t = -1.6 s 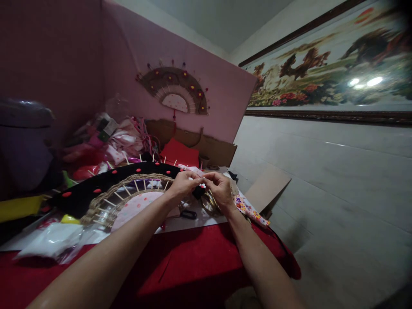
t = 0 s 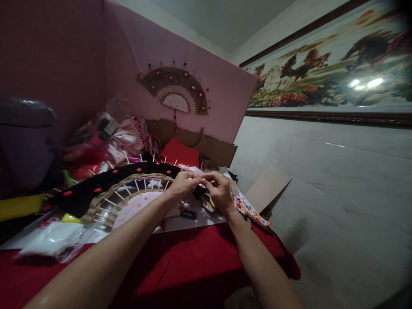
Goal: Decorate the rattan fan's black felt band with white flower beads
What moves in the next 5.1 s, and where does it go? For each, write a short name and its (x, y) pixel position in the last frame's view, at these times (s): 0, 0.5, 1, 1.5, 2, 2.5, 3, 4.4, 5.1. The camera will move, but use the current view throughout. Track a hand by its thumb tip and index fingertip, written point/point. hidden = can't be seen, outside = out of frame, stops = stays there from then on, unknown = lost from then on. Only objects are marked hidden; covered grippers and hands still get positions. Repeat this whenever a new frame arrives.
left hand: (206, 179)/(200, 185) (207, 179)/(202, 185) (194, 173)/(195, 175) (196, 174)/(198, 174) (196, 175)/(196, 176) (198, 176)/(199, 177) (199, 178)/(198, 177) (201, 179)/(198, 181) (200, 179)/(198, 181)
right hand: (203, 180)/(201, 180) (204, 180)/(202, 182) (215, 171)/(214, 171) (210, 174)/(208, 173) (210, 174)/(209, 174) (206, 176)/(206, 179) (211, 173)/(206, 179) (202, 179)/(202, 185) (201, 181)/(202, 188)

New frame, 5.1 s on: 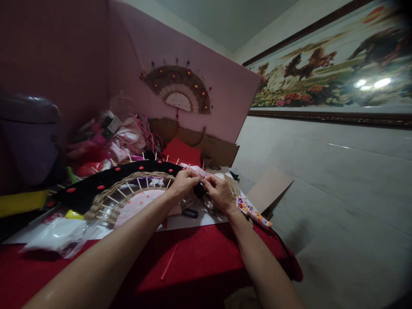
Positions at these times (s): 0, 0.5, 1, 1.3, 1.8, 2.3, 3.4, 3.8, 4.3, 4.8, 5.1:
right hand: (203, 180)/(204, 187) (202, 181)/(203, 186) (204, 180)/(206, 183) (206, 178)/(205, 179) (206, 177)/(203, 179) (206, 178)/(204, 179) (204, 180)/(202, 182) (203, 183)/(199, 185) (203, 182)/(200, 185) (208, 175)/(207, 180) (205, 178)/(205, 177)

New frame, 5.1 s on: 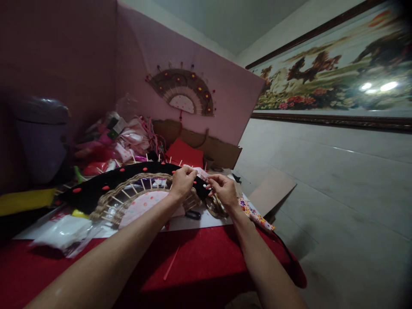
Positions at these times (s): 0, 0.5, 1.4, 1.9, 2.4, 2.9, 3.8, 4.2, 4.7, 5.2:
left hand: (197, 170)/(196, 177) (211, 180)/(206, 187) (203, 184)/(207, 184) (204, 182)/(206, 183) (208, 185)/(209, 186) (206, 188)/(207, 189) (203, 186)/(204, 188) (205, 185)/(206, 189) (202, 175)/(203, 177) (201, 175)/(202, 176)

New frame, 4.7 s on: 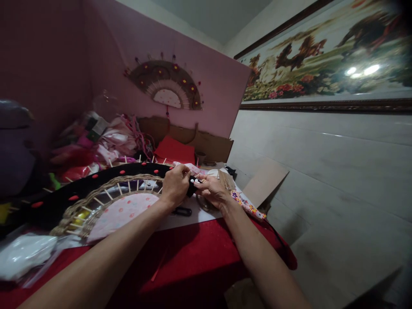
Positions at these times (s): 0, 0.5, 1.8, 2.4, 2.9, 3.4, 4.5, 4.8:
left hand: (189, 171)/(191, 173) (188, 171)/(190, 173) (186, 174)/(188, 167) (198, 169)/(199, 164) (195, 169)/(193, 172) (195, 168)/(192, 174) (191, 170)/(192, 171) (191, 175)/(195, 172)
right hand: (193, 183)/(197, 176) (194, 182)/(197, 177) (203, 172)/(202, 172) (194, 179)/(192, 178) (196, 176)/(195, 173) (193, 178)/(193, 179) (207, 167)/(205, 169) (200, 173)/(198, 169)

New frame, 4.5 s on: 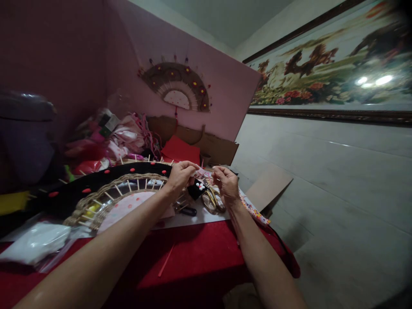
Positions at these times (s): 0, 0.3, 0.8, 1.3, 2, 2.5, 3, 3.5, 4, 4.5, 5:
left hand: (199, 170)/(200, 171) (199, 175)/(203, 172) (200, 172)/(203, 171) (207, 175)/(203, 181) (206, 172)/(204, 175) (205, 171)/(204, 174) (207, 173)/(204, 175) (207, 171)/(202, 180) (207, 170)/(203, 179) (205, 168)/(199, 176) (206, 170)/(203, 177)
right hand: (215, 169)/(213, 170) (208, 174)/(205, 170) (210, 171)/(207, 172) (208, 173)/(208, 170) (209, 173)/(210, 167) (211, 171)/(210, 170) (204, 175)/(203, 176) (205, 176)/(202, 175) (208, 175)/(207, 176) (200, 183)/(197, 183) (205, 175)/(203, 172)

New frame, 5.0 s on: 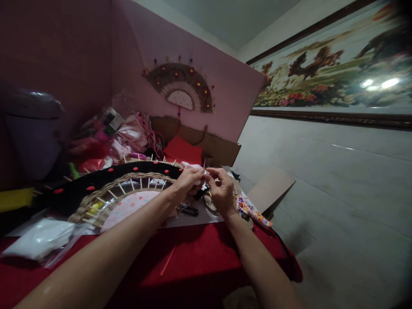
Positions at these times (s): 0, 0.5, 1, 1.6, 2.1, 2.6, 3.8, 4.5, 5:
left hand: (209, 171)/(205, 178) (210, 171)/(204, 179) (210, 171)/(203, 180) (206, 167)/(202, 175) (207, 172)/(204, 176) (204, 179)/(205, 178) (198, 183)/(198, 186) (199, 185)/(199, 187) (197, 182)/(197, 184)
right hand: (208, 176)/(206, 172) (211, 174)/(208, 173) (208, 176)/(206, 174) (216, 172)/(211, 170) (212, 174)/(212, 178) unknown

